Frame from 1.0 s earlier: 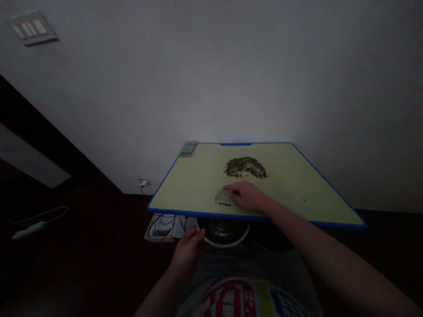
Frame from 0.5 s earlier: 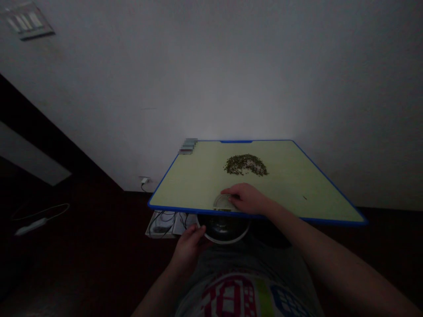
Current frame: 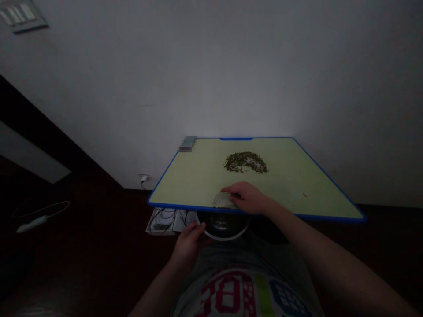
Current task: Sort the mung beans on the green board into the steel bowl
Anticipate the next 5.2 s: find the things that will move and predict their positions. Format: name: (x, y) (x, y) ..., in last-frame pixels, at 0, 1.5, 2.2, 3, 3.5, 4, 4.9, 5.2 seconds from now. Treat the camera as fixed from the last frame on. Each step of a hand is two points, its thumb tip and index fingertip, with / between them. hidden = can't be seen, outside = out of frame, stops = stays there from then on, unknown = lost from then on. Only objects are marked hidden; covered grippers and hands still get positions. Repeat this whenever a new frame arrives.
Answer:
clear plastic protractor scraper: (223, 201) (241, 174) (244, 173) (249, 173) stops
right hand: (232, 198)/(221, 192) (242, 174)/(240, 169) (246, 172)/(245, 166) (253, 174)/(253, 167) (254, 173)/(253, 166) (251, 174)/(250, 167) (253, 172)/(252, 166) (254, 172)/(253, 167)

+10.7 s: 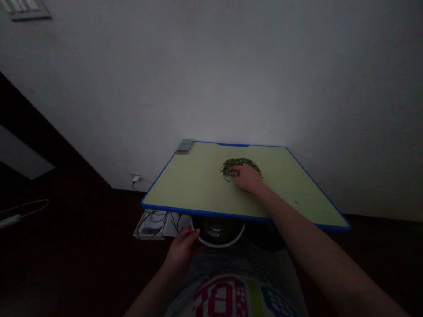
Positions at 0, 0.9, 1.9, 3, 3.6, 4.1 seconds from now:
clear plastic protractor scraper: (230, 174) (217, 201) (218, 204) (238, 180) (246, 180) (250, 180)
right hand: (236, 176)/(231, 169) (226, 199)/(216, 193) (226, 204)/(216, 197) (241, 181)/(240, 173) (249, 181)/(249, 174) (255, 182)/(253, 175)

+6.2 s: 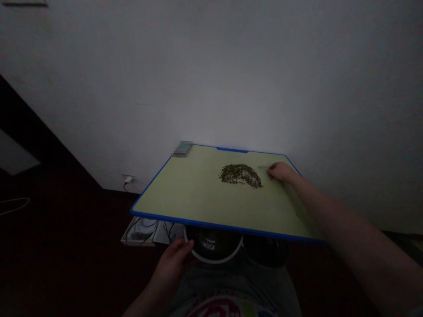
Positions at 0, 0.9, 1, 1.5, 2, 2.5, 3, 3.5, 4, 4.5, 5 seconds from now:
clear plastic protractor scraper: (264, 170) (220, 158) (218, 160) (211, 165) (207, 175) (211, 180) (216, 173) (234, 190) (232, 187) (230, 186) (227, 188)
right hand: (269, 173)/(269, 174) (224, 157)/(222, 154) (222, 158)/(220, 155) (215, 164)/(212, 161) (211, 172)/(207, 168) (216, 178)/(211, 175) (222, 173)/(219, 169) (238, 191)/(235, 187) (238, 188)/(235, 184) (235, 187)/(232, 183) (232, 188)/(229, 184)

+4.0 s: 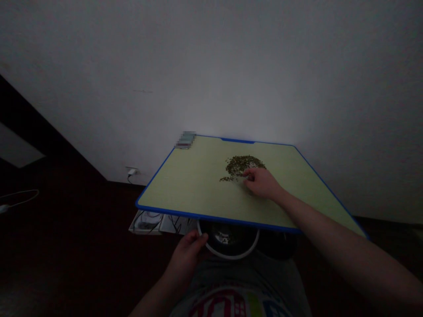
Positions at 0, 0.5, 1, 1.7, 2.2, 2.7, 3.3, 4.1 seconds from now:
clear plastic protractor scraper: (241, 180) (238, 179) (235, 181) (234, 176) (224, 179) (218, 201) (219, 210) (256, 183)
right hand: (247, 181)/(243, 177) (243, 180)/(240, 176) (240, 181)/(237, 177) (241, 177)/(239, 174) (230, 177)/(225, 172) (225, 198)/(218, 192) (228, 208)/(219, 199) (264, 185)/(261, 179)

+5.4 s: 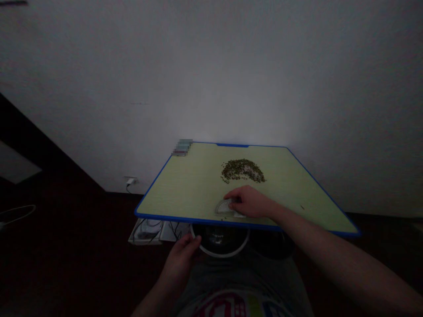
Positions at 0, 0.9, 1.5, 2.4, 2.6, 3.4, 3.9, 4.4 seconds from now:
clear plastic protractor scraper: (225, 207) (228, 215) (241, 185) (238, 184) (237, 182) (236, 181) stops
right hand: (232, 206)/(224, 200) (237, 213)/(229, 207) (247, 187)/(244, 182) (243, 185)/(238, 180) (241, 184)/(237, 179) stops

